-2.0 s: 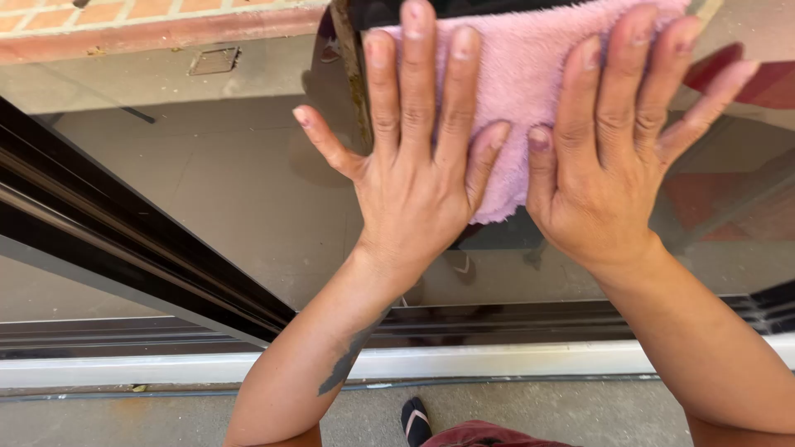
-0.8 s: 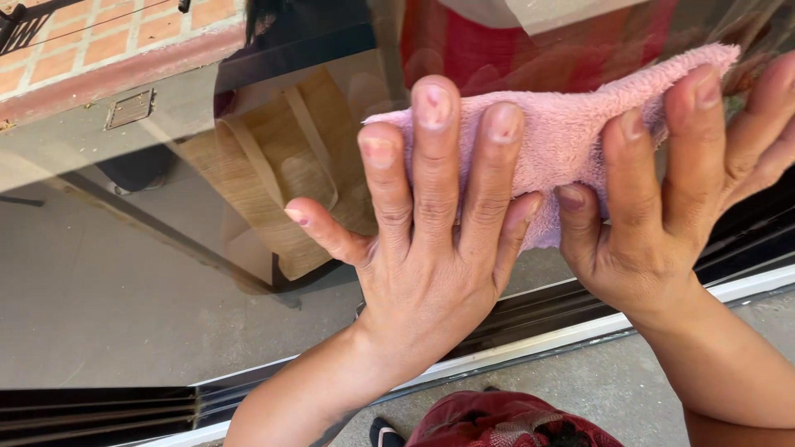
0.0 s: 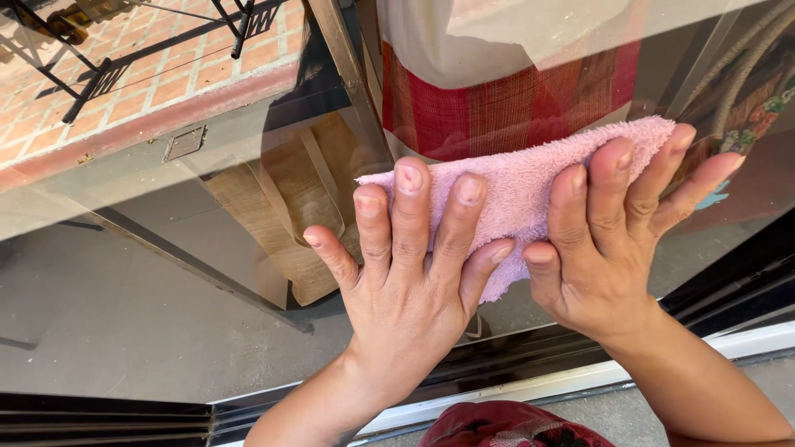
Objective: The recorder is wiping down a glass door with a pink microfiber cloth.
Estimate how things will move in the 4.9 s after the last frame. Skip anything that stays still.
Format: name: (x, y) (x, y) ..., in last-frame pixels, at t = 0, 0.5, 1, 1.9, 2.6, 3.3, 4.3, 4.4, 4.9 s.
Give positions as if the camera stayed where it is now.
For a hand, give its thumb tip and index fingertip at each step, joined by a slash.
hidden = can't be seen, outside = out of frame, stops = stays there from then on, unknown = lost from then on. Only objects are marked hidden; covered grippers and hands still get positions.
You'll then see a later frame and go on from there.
pink microfiber cloth: (519, 199) (525, 197) (537, 185) (454, 198) (457, 197) (455, 178) (406, 193) (400, 194) (397, 201)
left hand: (513, 236)/(470, 178) (519, 236)/(480, 178) (518, 223)/(485, 164) (441, 234)/(401, 184) (443, 237)/(407, 184) (445, 217)/(403, 164) (401, 231)/(352, 179) (394, 231)/(345, 182) (392, 242)/(339, 196)
right hand: (519, 236)/(552, 168) (530, 226)/(552, 182) (536, 214)/(573, 161) (457, 235)/(501, 177) (452, 234)/(490, 181) (451, 220)/(485, 162) (407, 238)/(439, 179) (403, 240)/(432, 182) (402, 244)/(422, 190)

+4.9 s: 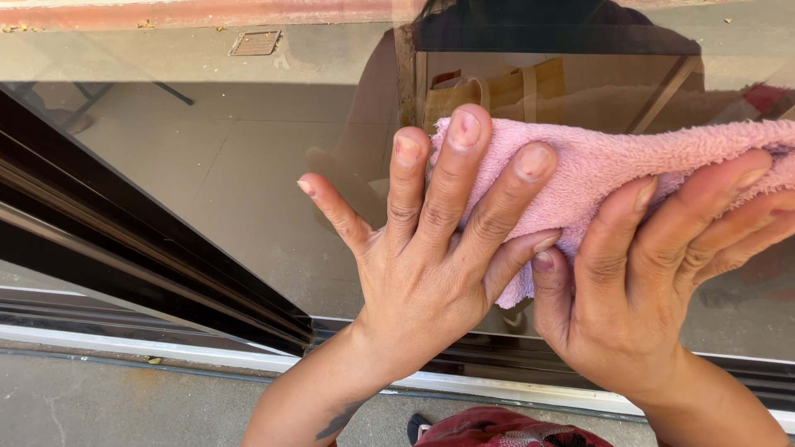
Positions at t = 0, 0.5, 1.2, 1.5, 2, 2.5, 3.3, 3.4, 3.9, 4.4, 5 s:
pink microfiber cloth: (581, 180) (561, 149) (580, 149) (597, 122) (587, 108) (615, 132) (604, 146) (605, 119) (622, 87) (629, 224) (769, 134)
left hand: (554, 225)/(530, 154) (561, 192)/(503, 100) (584, 197)/(511, 109) (619, 171)/(541, 55) (604, 149)/(527, 27) (619, 186)/(565, 81) (601, 197)/(584, 115) (611, 176)/(575, 70) (644, 118)/outside (628, 264)/(589, 195) (776, 190)/(734, 59)
right hand: (546, 229)/(626, 176) (576, 190)/(618, 131) (563, 211)/(657, 137) (581, 165)/(703, 73) (569, 152)/(682, 52) (580, 181)/(686, 111) (563, 193)/(618, 146) (569, 167)/(624, 124) (613, 132)/(714, 37) (615, 261)/(671, 232) (740, 172)/outside

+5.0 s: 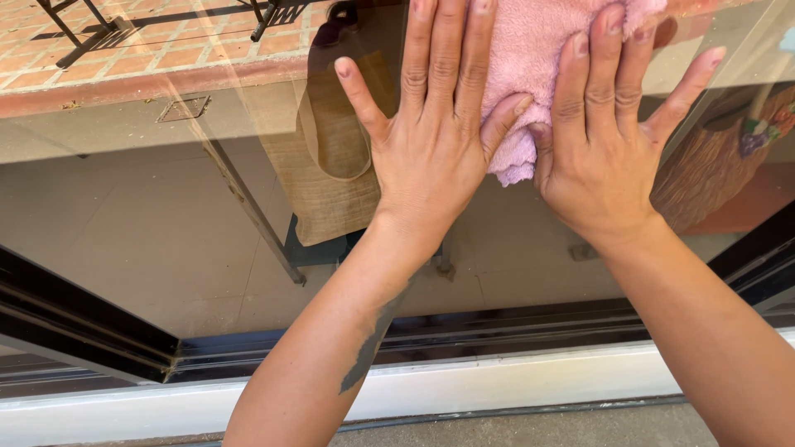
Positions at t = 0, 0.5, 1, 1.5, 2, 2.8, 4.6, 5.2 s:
pink microfiber cloth: (528, 56) (561, 155) (590, 115) (591, 93) (589, 201) (694, 129) (554, 196) (510, 219)
left hand: (538, 89)/(482, 3) (557, 188)/(528, 127) (580, 156)/(547, 83) (590, 134)/(535, 53) (577, 230)/(561, 180) (676, 182)/(669, 105) (541, 237)/(521, 178) (493, 263)/(462, 198)
right hand: (533, 94)/(568, 36) (544, 199)/(586, 159) (564, 167)/(614, 123) (565, 153)/(630, 87) (580, 225)/(605, 202) (641, 187)/(730, 142) (534, 235)/(559, 207) (486, 261)/(508, 225)

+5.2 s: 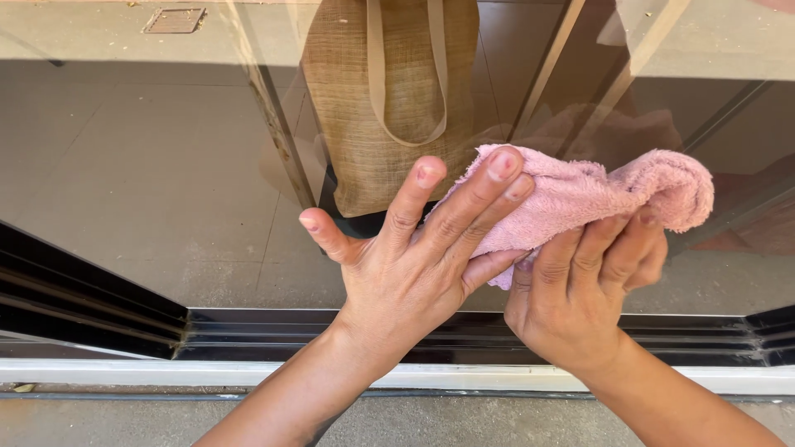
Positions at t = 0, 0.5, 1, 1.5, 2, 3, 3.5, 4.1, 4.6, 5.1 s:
pink microfiber cloth: (571, 199) (559, 183) (492, 193) (510, 245) (516, 261) (528, 303) (498, 317) (549, 301) (515, 304) (505, 268)
left hand: (542, 247)/(528, 169) (520, 220)/(546, 166) (457, 218)/(458, 174) (475, 298)/(477, 249) (480, 306)/(481, 270) (529, 377)/(508, 294) (403, 264)/(421, 245) (398, 308)/(412, 273) (373, 302)/(342, 242) (349, 292)/(346, 275)
right hand: (525, 242)/(567, 206) (531, 223)/(587, 179) (486, 222)/(516, 187) (475, 303)/(502, 234) (550, 296)/(524, 250) (555, 251)/(525, 240) (569, 318)/(538, 259) (634, 312)/(604, 263) (603, 316)/(610, 245) (649, 271)/(644, 252)

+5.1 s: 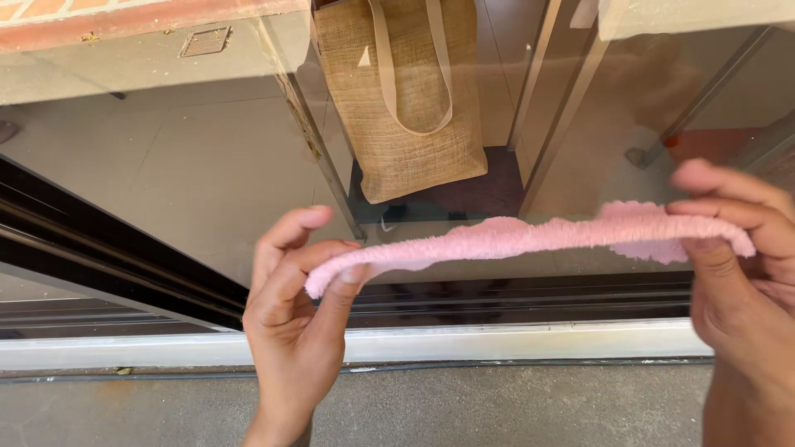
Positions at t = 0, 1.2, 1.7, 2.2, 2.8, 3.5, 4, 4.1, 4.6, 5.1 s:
pink microfiber cloth: (528, 240) (548, 212) (522, 156) (498, 146) (502, 129) (475, 128) (383, 124) (363, 122) (215, 142) (143, 171)
left hand: (363, 273)/(359, 255) (489, 207)/(445, 146) (459, 125)/(477, 120) (541, 195)/(547, 154) (515, 185)/(486, 108) (447, 157)/(443, 112) (364, 151)/(334, 104) (345, 153)/(313, 107) (203, 175)/(147, 132) (137, 197)/(76, 166)
right hand: (695, 235)/(688, 213) (611, 212)/(660, 163) (603, 152)/(573, 156) (504, 152)/(544, 101) (481, 150)/(529, 84) (456, 150)/(504, 90) (368, 148)/(400, 84) (351, 148)/(380, 83) (222, 165)/(195, 109) (186, 220)/(143, 194)

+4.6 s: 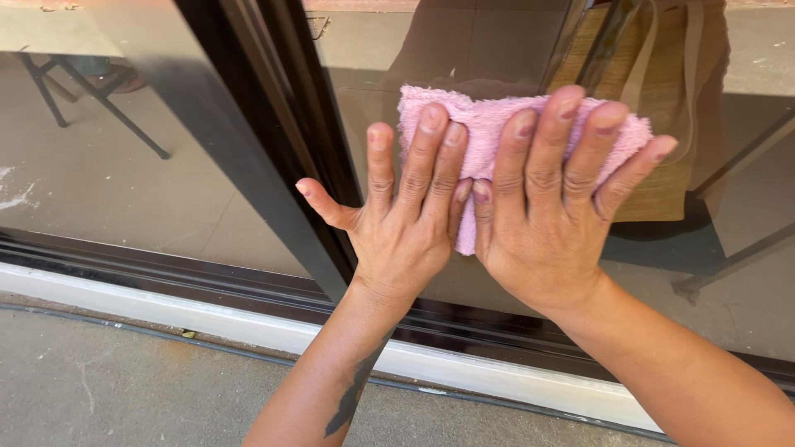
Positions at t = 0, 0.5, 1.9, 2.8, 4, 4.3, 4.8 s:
pink microfiber cloth: (503, 143) (396, 156) (727, 231) outside outside outside outside
left hand: (472, 170)/(457, 124) (382, 178)/(359, 141) (716, 264)/(735, 215) (791, 259)/outside outside outside outside
right hand: (476, 163)/(510, 110) (404, 206)/(387, 176) (725, 258)/(747, 233) outside outside outside outside

